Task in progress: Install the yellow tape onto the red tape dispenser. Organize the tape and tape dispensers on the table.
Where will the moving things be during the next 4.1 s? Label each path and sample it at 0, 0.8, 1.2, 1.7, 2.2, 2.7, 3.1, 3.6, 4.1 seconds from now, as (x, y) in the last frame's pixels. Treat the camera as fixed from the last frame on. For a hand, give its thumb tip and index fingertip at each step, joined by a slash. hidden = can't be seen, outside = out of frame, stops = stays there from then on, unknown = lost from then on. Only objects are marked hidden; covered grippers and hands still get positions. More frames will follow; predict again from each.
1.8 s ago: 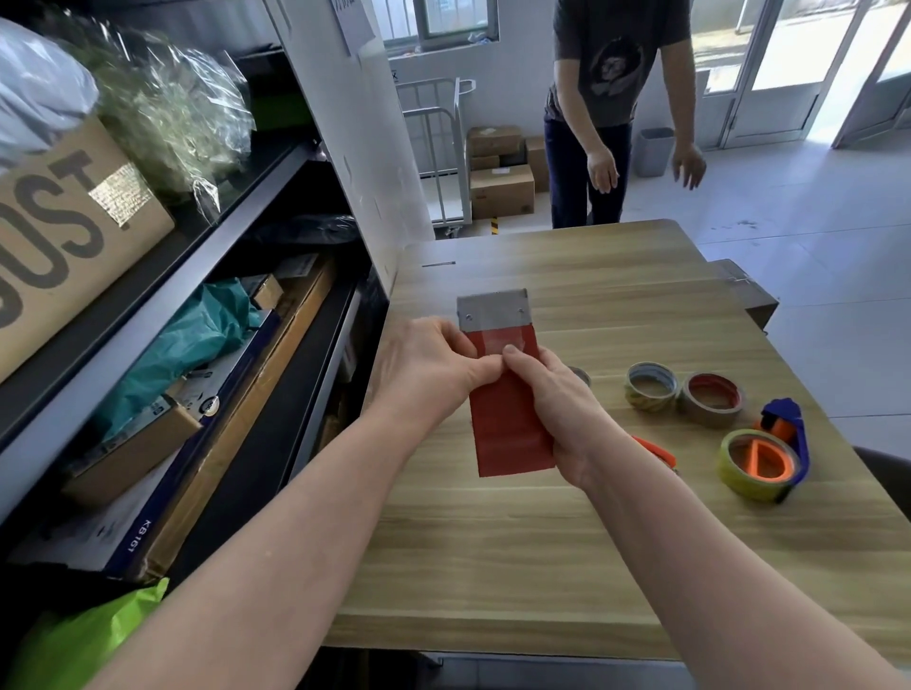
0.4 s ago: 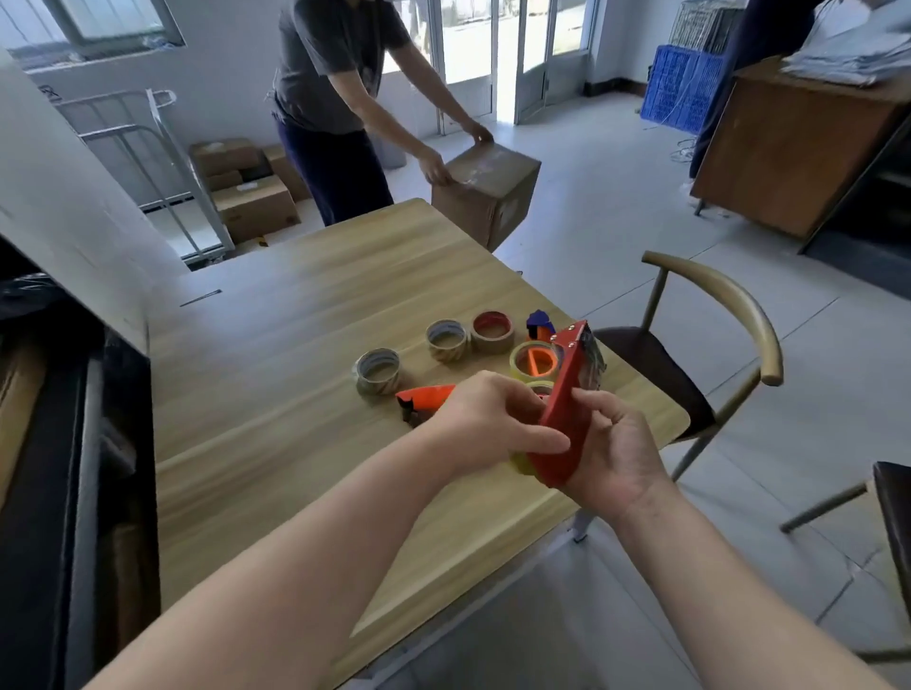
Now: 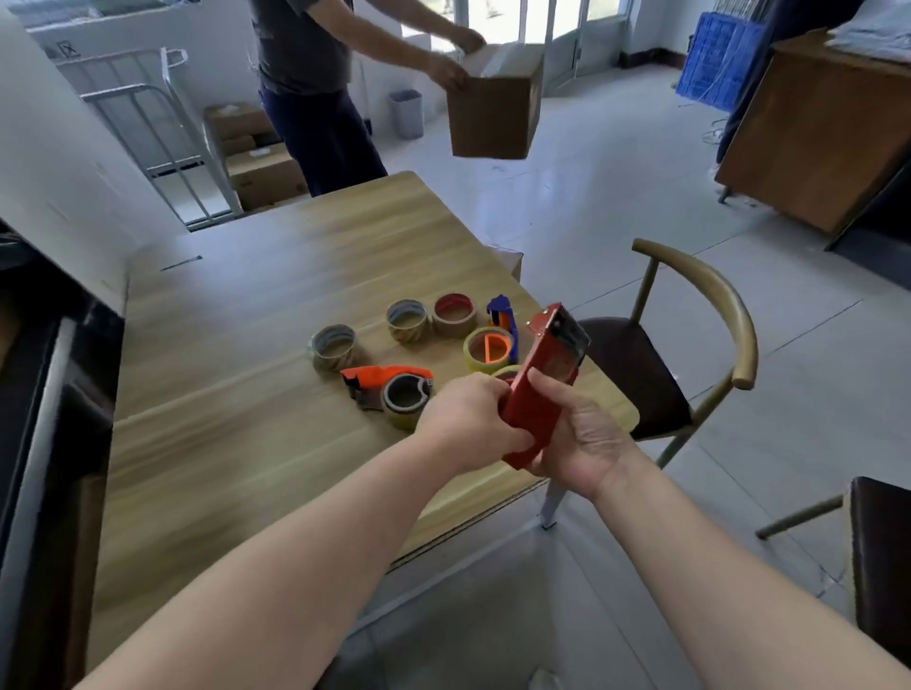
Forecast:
red tape dispenser with yellow tape: (541, 387) (304, 419) (274, 423) (268, 406) stops
brown tape roll with red core: (454, 314) (454, 314) (454, 314) (454, 314) (449, 307) (461, 294) (399, 280) (427, 269) (377, 292)
clear tape roll with white core: (333, 347) (333, 347) (333, 347) (333, 347) (334, 326) (402, 263) (400, 229) stops
clear yellowish tape roll: (407, 320) (407, 320) (407, 320) (407, 320) (407, 320) (407, 320) (407, 320) (403, 318) (379, 325)
left hand: (535, 435)/(525, 416) (303, 446)/(301, 443) (281, 452)/(269, 448) (311, 362)/(300, 375) (351, 344)/(348, 349) (417, 304)/(416, 308) (362, 292)/(366, 292) (401, 323)/(398, 326) (330, 310)/(332, 300)
right hand: (525, 380)/(510, 383) (376, 404)/(369, 394) (333, 398)/(333, 389) (367, 369)/(367, 358) (446, 313)/(438, 306) (460, 288)/(459, 288) (418, 293)/(410, 291) (439, 279)/(432, 276) (394, 303)/(385, 302)

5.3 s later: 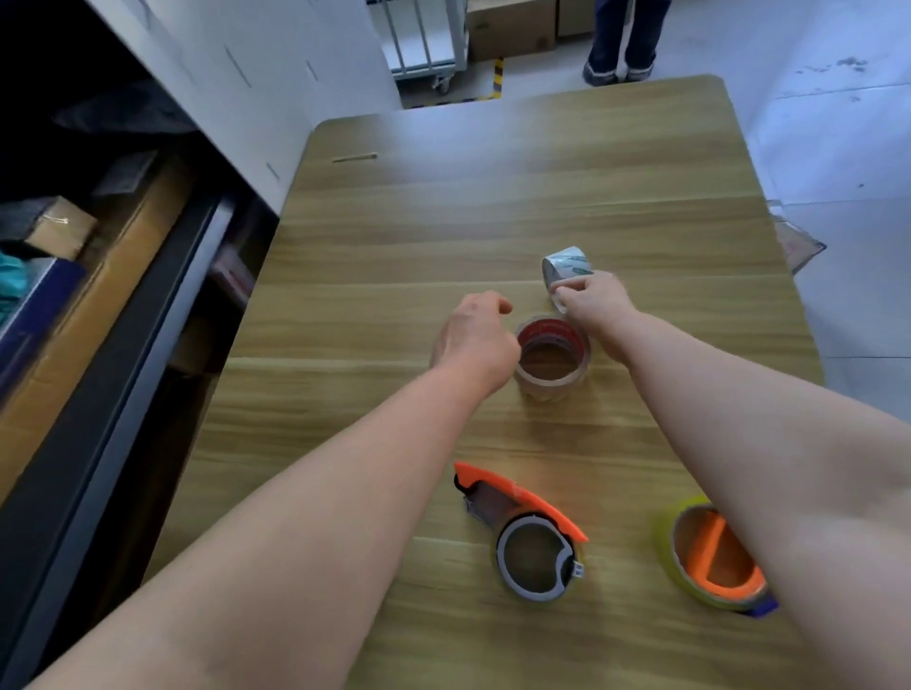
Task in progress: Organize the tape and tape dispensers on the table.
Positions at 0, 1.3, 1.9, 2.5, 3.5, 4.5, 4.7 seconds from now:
blue and orange tape dispenser: (716, 555) (709, 547) (717, 582) (717, 582) (811, 476) (706, 579) (704, 602)
clear tape roll with white core: (568, 276) (626, 369) stops
left hand: (499, 324)/(503, 298) (581, 448)/(604, 459) (413, 601)/(419, 630) (673, 605)/(678, 603) (825, 413)/(726, 423) (646, 348)/(647, 341) (644, 366)/(633, 338)
right hand: (551, 291)/(535, 297) (729, 548)/(718, 508) outside outside/(810, 651) (801, 510)/(793, 444) (722, 688)/(682, 488) outside/(675, 504)

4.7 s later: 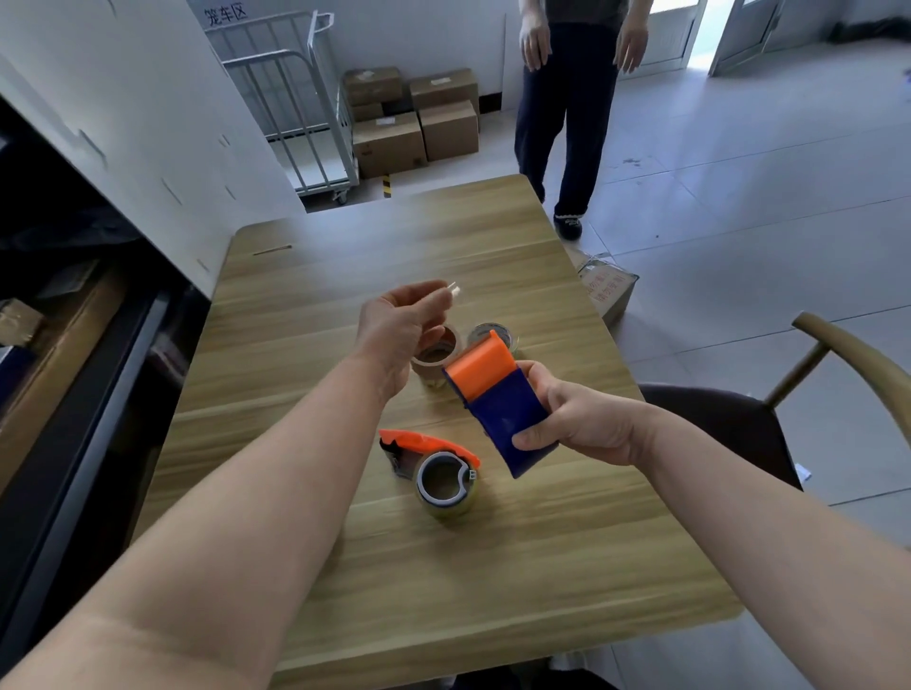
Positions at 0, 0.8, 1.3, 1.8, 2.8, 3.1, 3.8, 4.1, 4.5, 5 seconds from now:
blue and orange tape dispenser: (501, 404) (526, 358) (525, 342) (516, 342) (502, 376) (517, 332) (517, 319) (522, 315) (517, 306) (523, 306)
left hand: (451, 299)/(448, 291) (512, 325)/(517, 316) (510, 327)/(508, 325) (472, 250)/(475, 253) (400, 219)/(406, 213) (504, 328)/(504, 336) (505, 288)/(495, 293) (520, 287)/(517, 291) (522, 289)/(516, 294) (525, 310)/(495, 314)
right hand: (515, 450)/(492, 376) (506, 368)/(503, 351) (532, 310)/(502, 324) (503, 349)/(491, 330) (480, 383)/(474, 375) (514, 280)/(481, 301) (499, 322)/(505, 306) (505, 291)/(508, 301) (542, 263)/(496, 286) (520, 293)/(505, 290)

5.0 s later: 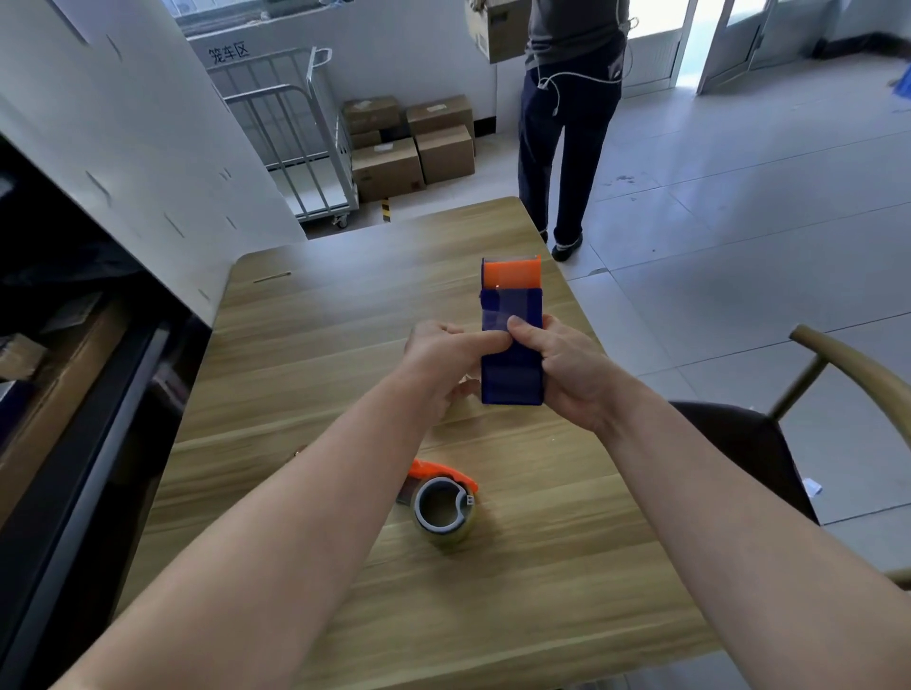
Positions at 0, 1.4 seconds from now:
blue and orange tape dispenser: (511, 333) (568, 450)
left hand: (514, 336)/(486, 340) (485, 394)/(489, 390)
right hand: (509, 320)/(494, 316) (575, 480)/(564, 410)

